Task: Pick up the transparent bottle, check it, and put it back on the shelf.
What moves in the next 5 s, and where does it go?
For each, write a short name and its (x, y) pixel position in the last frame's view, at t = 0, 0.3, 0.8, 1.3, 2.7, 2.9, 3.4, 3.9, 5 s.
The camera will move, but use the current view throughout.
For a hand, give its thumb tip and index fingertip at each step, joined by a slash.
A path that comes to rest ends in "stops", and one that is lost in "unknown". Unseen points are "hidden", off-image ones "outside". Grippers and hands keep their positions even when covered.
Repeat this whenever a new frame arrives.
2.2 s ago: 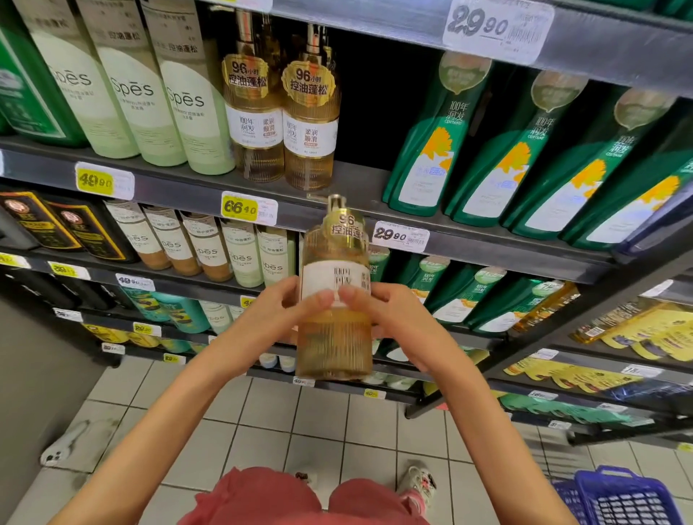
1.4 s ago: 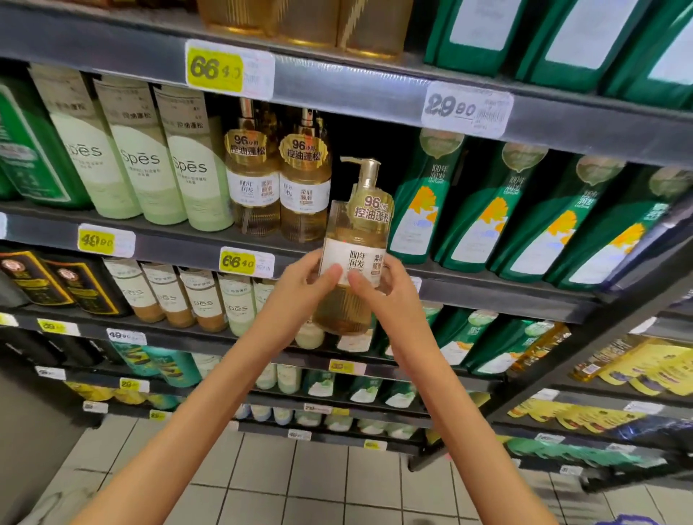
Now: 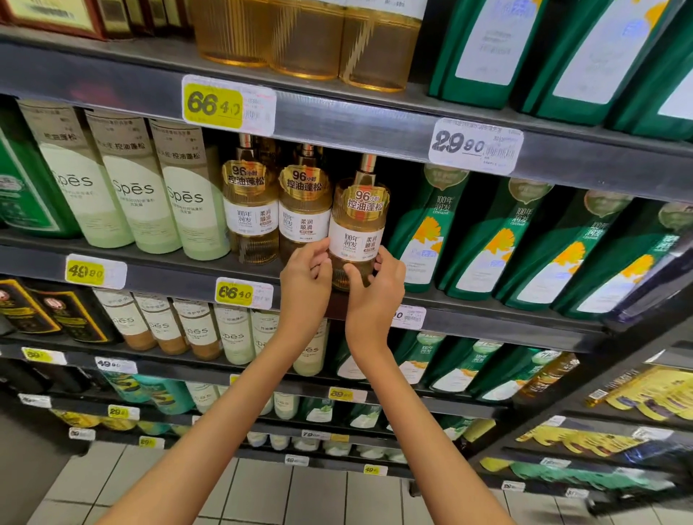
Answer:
transparent amber pump bottle: (304, 217) (304, 217) (304, 217) (298, 210) (277, 267) (267, 316) (241, 335) (246, 333) (239, 343)
left hand: (322, 258)/(323, 236) (323, 257)/(324, 234) (296, 264)/(304, 248) (216, 282)/(225, 264) (236, 327)/(232, 282) (258, 380)/(240, 325) (172, 388)/(250, 369) (225, 379)/(231, 344) (175, 342)/(237, 338)
right hand: (348, 264)/(374, 243) (350, 257)/(373, 239) (347, 251)/(360, 233) (282, 189)/(300, 196) (233, 242)/(291, 203) (240, 275)/(277, 264) (239, 308)/(220, 300) (211, 308)/(246, 303) (233, 316)/(233, 307)

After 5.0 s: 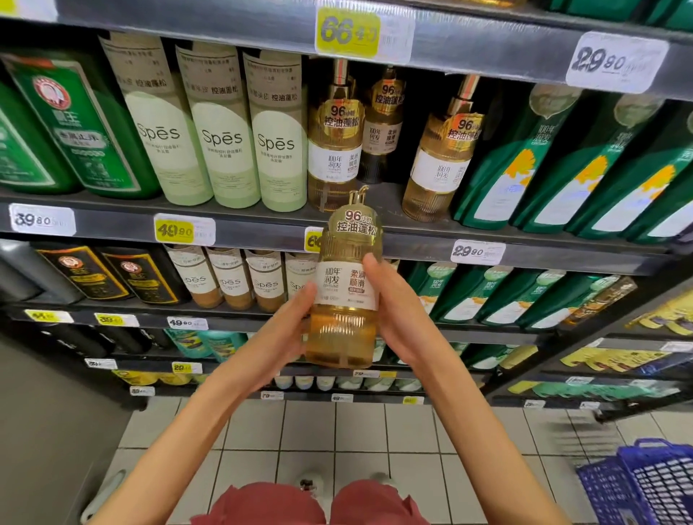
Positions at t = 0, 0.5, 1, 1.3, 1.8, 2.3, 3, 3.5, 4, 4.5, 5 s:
transparent amber pump bottle: (346, 286) (348, 302) (348, 311) (360, 309) (380, 252) (394, 168) (390, 162) (386, 163) (385, 163) (389, 154) (389, 154)
left hand: (324, 282)/(349, 280) (341, 311)/(344, 286) (341, 304)/(345, 299) (343, 275)/(366, 292) (367, 234)/(379, 230) (364, 185)/(369, 160) (361, 196)/(370, 162) (358, 202)/(360, 180) (350, 213)/(357, 193) (308, 206)/(322, 185) (282, 207)/(294, 190)
right hand: (361, 258)/(340, 252) (341, 323)/(351, 281) (352, 307)/(344, 295) (357, 265)/(344, 295) (366, 254)/(380, 234) (371, 175)/(413, 148) (366, 176)/(411, 158) (367, 190)/(406, 175) (369, 190)/(403, 184) (375, 187)/(394, 173) (314, 114)/(344, 133)

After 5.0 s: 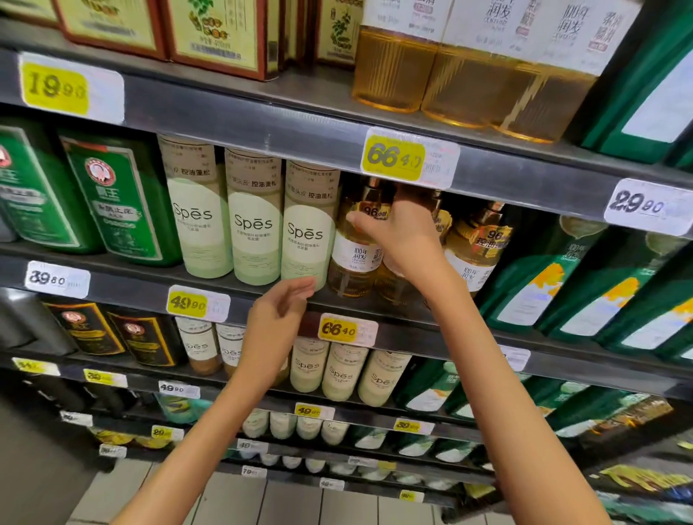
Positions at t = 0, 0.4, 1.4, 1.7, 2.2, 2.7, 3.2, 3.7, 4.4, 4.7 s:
transparent amber pump bottle: (358, 245) (359, 251) (343, 397) (341, 415) (352, 392) (367, 398) (360, 405) (345, 419) (337, 426) (340, 440)
left hand: (302, 293)/(316, 278) (292, 308)/(309, 294) (361, 460)/(335, 413) (341, 475)/(350, 427) (371, 466)/(340, 406) (369, 482)/(362, 420) (335, 435)/(359, 411) (344, 432)/(347, 397) (339, 437)/(339, 401) (336, 409)/(357, 412)
right hand: (347, 211)/(374, 231) (347, 244)/(374, 220) (329, 366)/(349, 349) (354, 403)/(323, 390) (335, 392)/(357, 361) (367, 392)/(361, 361) (376, 393)/(347, 373) (345, 440)/(336, 406) (336, 420)/(334, 399) (340, 389)/(325, 415)

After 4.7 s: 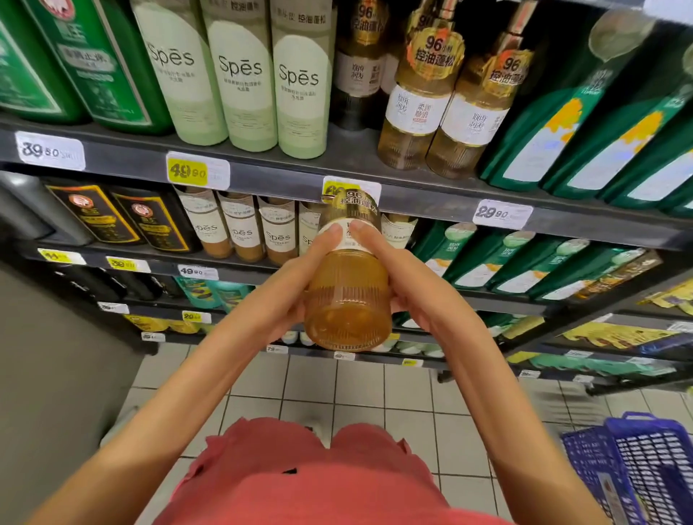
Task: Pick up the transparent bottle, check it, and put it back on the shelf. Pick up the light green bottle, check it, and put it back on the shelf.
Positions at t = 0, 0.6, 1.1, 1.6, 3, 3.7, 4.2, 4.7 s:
transparent amber pump bottle: (348, 276) (364, 164) (372, 107) (369, 97) (363, 92) (362, 81) stops
left hand: (342, 236)/(362, 250) (360, 161)/(361, 158) (353, 108)/(354, 84) (343, 114)/(342, 90) (339, 137)/(332, 113) (246, 141)/(253, 117) (220, 125)/(231, 100) (218, 145)/(233, 121)
right hand: (345, 225)/(333, 258) (351, 183)/(365, 163) (355, 131)/(374, 97) (349, 132)/(387, 99) (357, 140)/(382, 128) (319, 22)/(335, 24) (278, 22)/(300, 50) (273, 77)/(320, 12)

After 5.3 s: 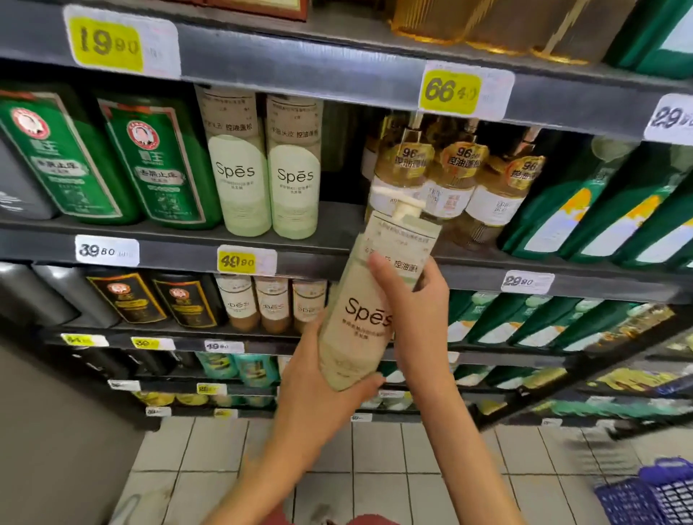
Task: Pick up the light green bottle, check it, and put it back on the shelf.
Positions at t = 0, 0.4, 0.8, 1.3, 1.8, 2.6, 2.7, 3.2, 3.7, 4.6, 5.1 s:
light green Spes bottle: (368, 306) (387, 302) (379, 286) (371, 312) (348, 315) (351, 341) (351, 339) (347, 386) (365, 321) (354, 193) (350, 183)
left hand: (387, 384)/(347, 312) (391, 353)/(402, 333) (403, 372)/(365, 309) (370, 356)/(407, 343) (360, 358)/(347, 331) (350, 382)/(345, 324) (357, 390)/(348, 331) (350, 391)/(367, 390) (376, 364)/(359, 320) (343, 234)/(327, 196) (320, 243)/(323, 209)
right hand: (360, 258)/(378, 246) (410, 232)/(361, 236) (367, 254)/(379, 235) (396, 259)/(355, 254) (337, 297)/(322, 287) (337, 382)/(344, 308) (340, 383)/(345, 311) (327, 351)/(323, 361) (368, 323)/(356, 294) (330, 202)/(371, 179) (327, 203)/(375, 182)

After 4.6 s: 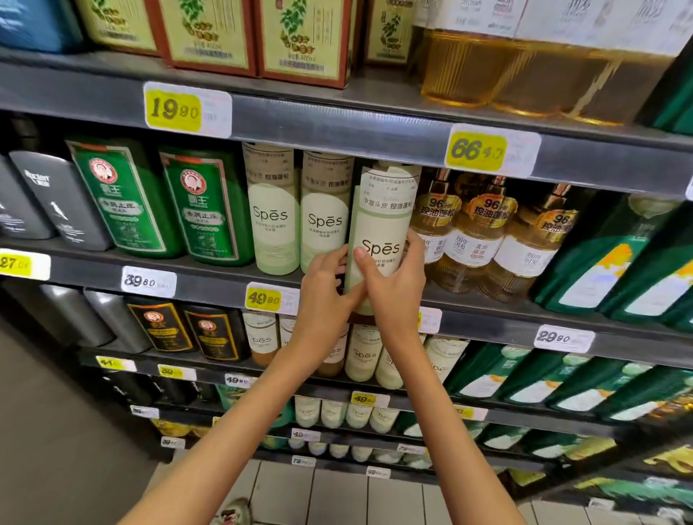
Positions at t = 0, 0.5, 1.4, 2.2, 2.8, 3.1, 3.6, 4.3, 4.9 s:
light green Spes bottle: (379, 241) (376, 230) (372, 225) (371, 225) (360, 207) stops
light green Spes bottle: (324, 218) (324, 218) (324, 218) (324, 218) (320, 221) (317, 220) (317, 223) (309, 248) (324, 377)
left hand: (367, 279)/(353, 242) (344, 286)/(349, 253) (301, 300)/(311, 277) (290, 299)/(296, 286) (251, 248)/(263, 232) (234, 250)/(244, 234) (218, 268)/(230, 253) (258, 310)/(261, 289) (313, 462)/(324, 403)
right hand: (356, 248)/(397, 227) (353, 249)/(400, 229) (351, 266)/(391, 254) (360, 271)/(384, 264) (317, 176)/(342, 179) (310, 181)/(322, 201) (292, 200)/(326, 183) (274, 232)/(320, 196) (347, 319)/(320, 320)

